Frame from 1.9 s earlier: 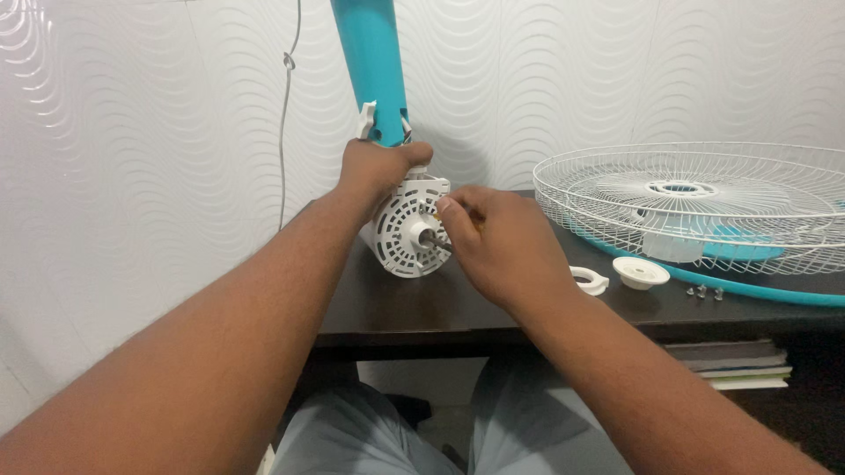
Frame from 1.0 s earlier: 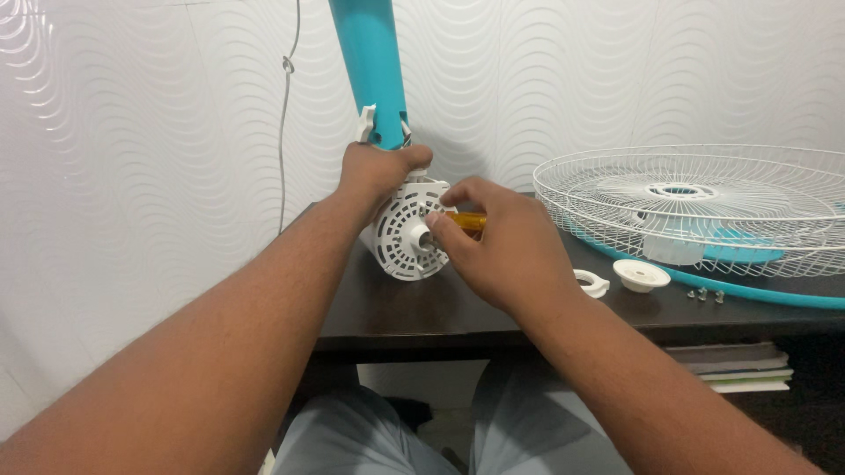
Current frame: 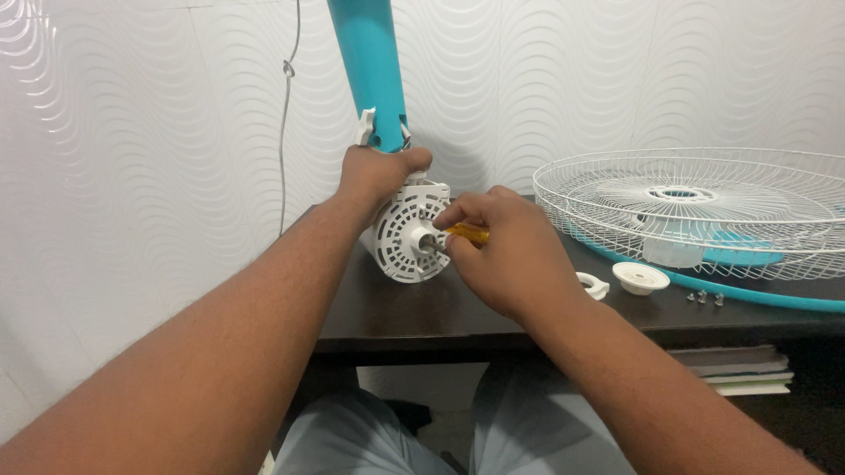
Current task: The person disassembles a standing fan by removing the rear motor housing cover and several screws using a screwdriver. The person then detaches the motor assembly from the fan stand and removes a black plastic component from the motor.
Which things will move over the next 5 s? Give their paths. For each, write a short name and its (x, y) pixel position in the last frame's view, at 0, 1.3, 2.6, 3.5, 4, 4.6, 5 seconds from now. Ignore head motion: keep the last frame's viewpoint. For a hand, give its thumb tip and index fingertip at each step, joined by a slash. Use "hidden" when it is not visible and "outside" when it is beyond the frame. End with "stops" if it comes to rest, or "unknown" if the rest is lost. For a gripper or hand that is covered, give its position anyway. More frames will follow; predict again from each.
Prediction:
yellow-handled screwdriver: (466, 232) (488, 282) stops
small metal screw: (422, 218) hidden hidden hidden hidden hidden (739, 298)
right hand: (449, 243)/(448, 226) (437, 212)/(454, 220) (417, 222)/(434, 223) (421, 223)/(432, 232) (465, 221)/(483, 230) (776, 287)/(784, 280) (746, 299)/(745, 295)

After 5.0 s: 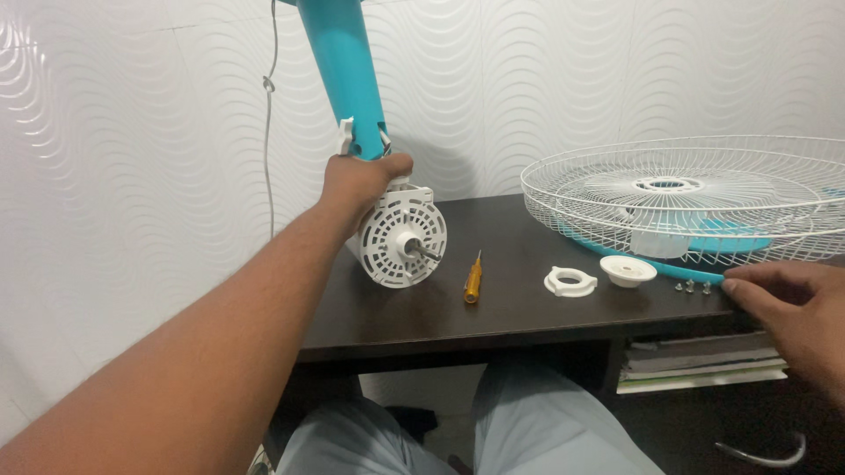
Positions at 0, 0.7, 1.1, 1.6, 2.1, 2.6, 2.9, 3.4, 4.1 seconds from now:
yellow-handled screwdriver: (474, 280) (474, 280) (474, 280) (484, 266) (407, 256) (403, 261) (398, 259) (396, 259) (410, 261)
right hand: (734, 286)/(734, 282) (745, 274)/(752, 267) (493, 301)/(498, 278) (485, 273)/(497, 257) (415, 260)/(425, 256) (413, 262)/(420, 263) (411, 257)/(421, 264) (409, 256)/(420, 267) (392, 251)/(417, 263)

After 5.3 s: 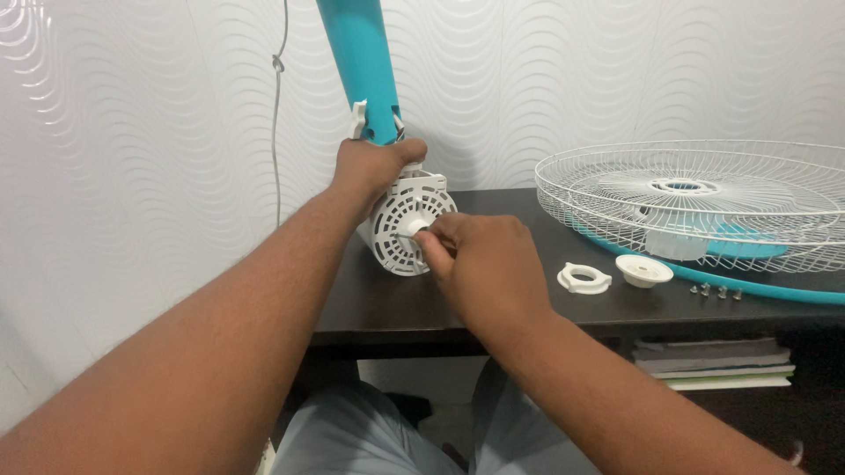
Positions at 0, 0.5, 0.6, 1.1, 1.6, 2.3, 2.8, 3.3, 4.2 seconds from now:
yellow-handled screwdriver: (415, 239) (440, 250) (414, 241) (434, 246) (440, 240) (412, 235) (452, 240) (445, 235) (449, 246)
right hand: (417, 236)/(434, 240) (415, 236)/(438, 240) (421, 228)/(445, 248) (414, 247)/(430, 244) (418, 236)/(436, 236) (413, 228)/(429, 229) (423, 226)/(445, 239) (423, 233)/(444, 225) (432, 240)/(438, 235)

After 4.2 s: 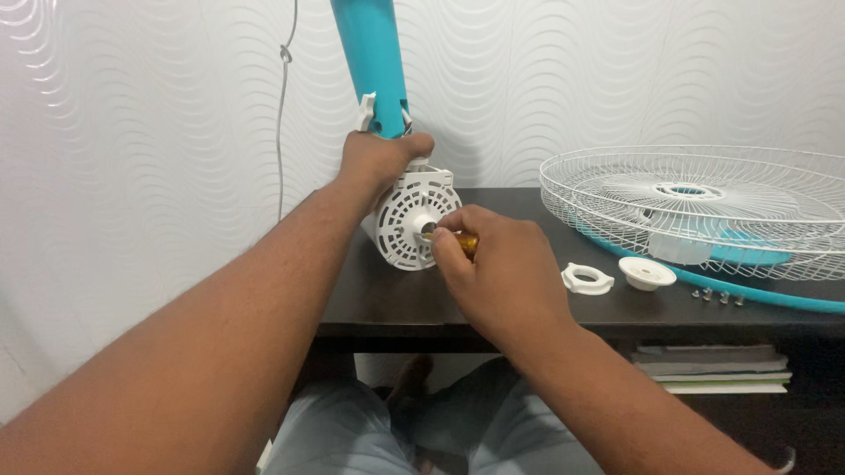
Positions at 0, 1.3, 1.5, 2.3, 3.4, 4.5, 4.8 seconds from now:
yellow-handled screwdriver: (456, 241) (442, 242) (442, 240) (445, 242) (445, 243) (444, 240) (433, 242)
right hand: (439, 235)/(444, 230) (437, 244)/(430, 230) (431, 239)/(429, 232) (432, 235)/(432, 232) (434, 236)/(434, 232) (425, 238)/(449, 234) (419, 244)/(436, 228)

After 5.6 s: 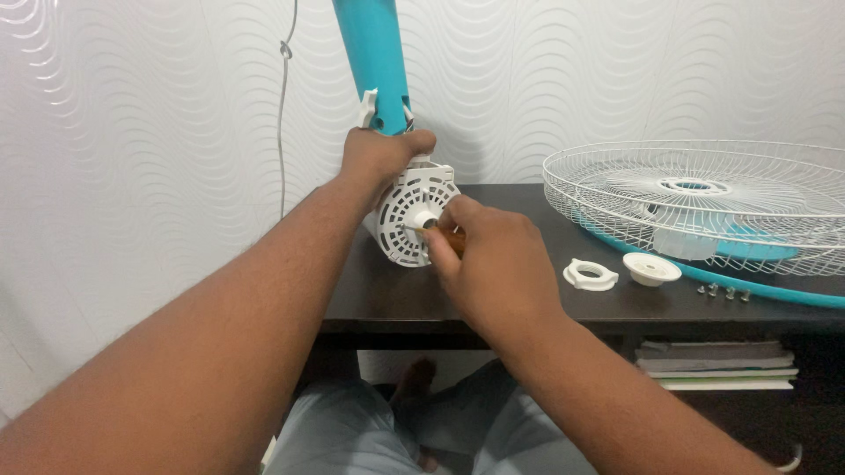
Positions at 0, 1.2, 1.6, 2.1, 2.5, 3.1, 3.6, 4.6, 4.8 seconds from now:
yellow-handled screwdriver: (445, 236) (440, 233) (445, 239) (441, 238) (441, 238) (447, 240) (449, 246) (482, 260) hidden
right hand: (427, 232)/(446, 228) (423, 233)/(442, 217) (430, 243)/(433, 229) (426, 242)/(442, 222) (423, 240)/(436, 223) (419, 238)/(448, 231) (414, 234)/(445, 225) (471, 261)/(477, 247) (459, 246)/(467, 220)

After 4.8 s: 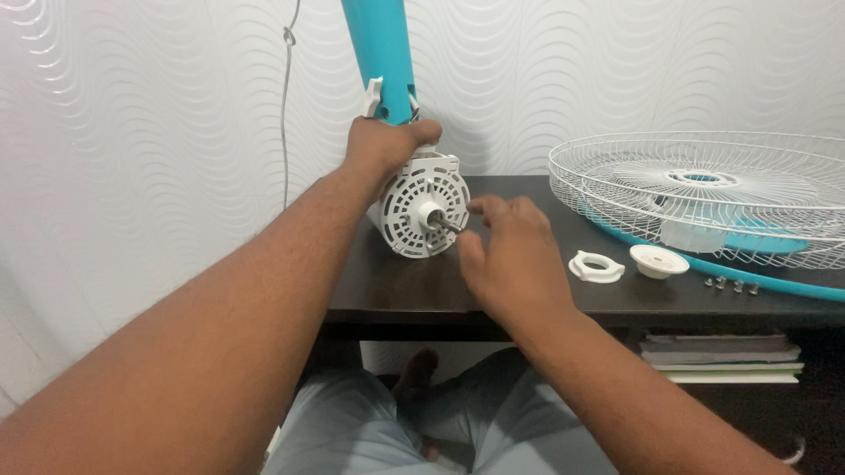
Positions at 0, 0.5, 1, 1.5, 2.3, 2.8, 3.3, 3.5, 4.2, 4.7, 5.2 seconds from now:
small metal screw: (404, 218) (404, 218) (404, 217) hidden hidden (523, 219) hidden hidden hidden (765, 287) (785, 289)
right hand: (463, 237)/(472, 211) (397, 221)/(418, 217) (406, 227)/(413, 214) (405, 229)/(417, 221) (402, 230)/(420, 228) (521, 224)/(536, 221) (834, 270)/(832, 264) (789, 284)/(784, 282) (769, 286)/(757, 282) (776, 294)/(772, 285) (640, 272)/(651, 278)

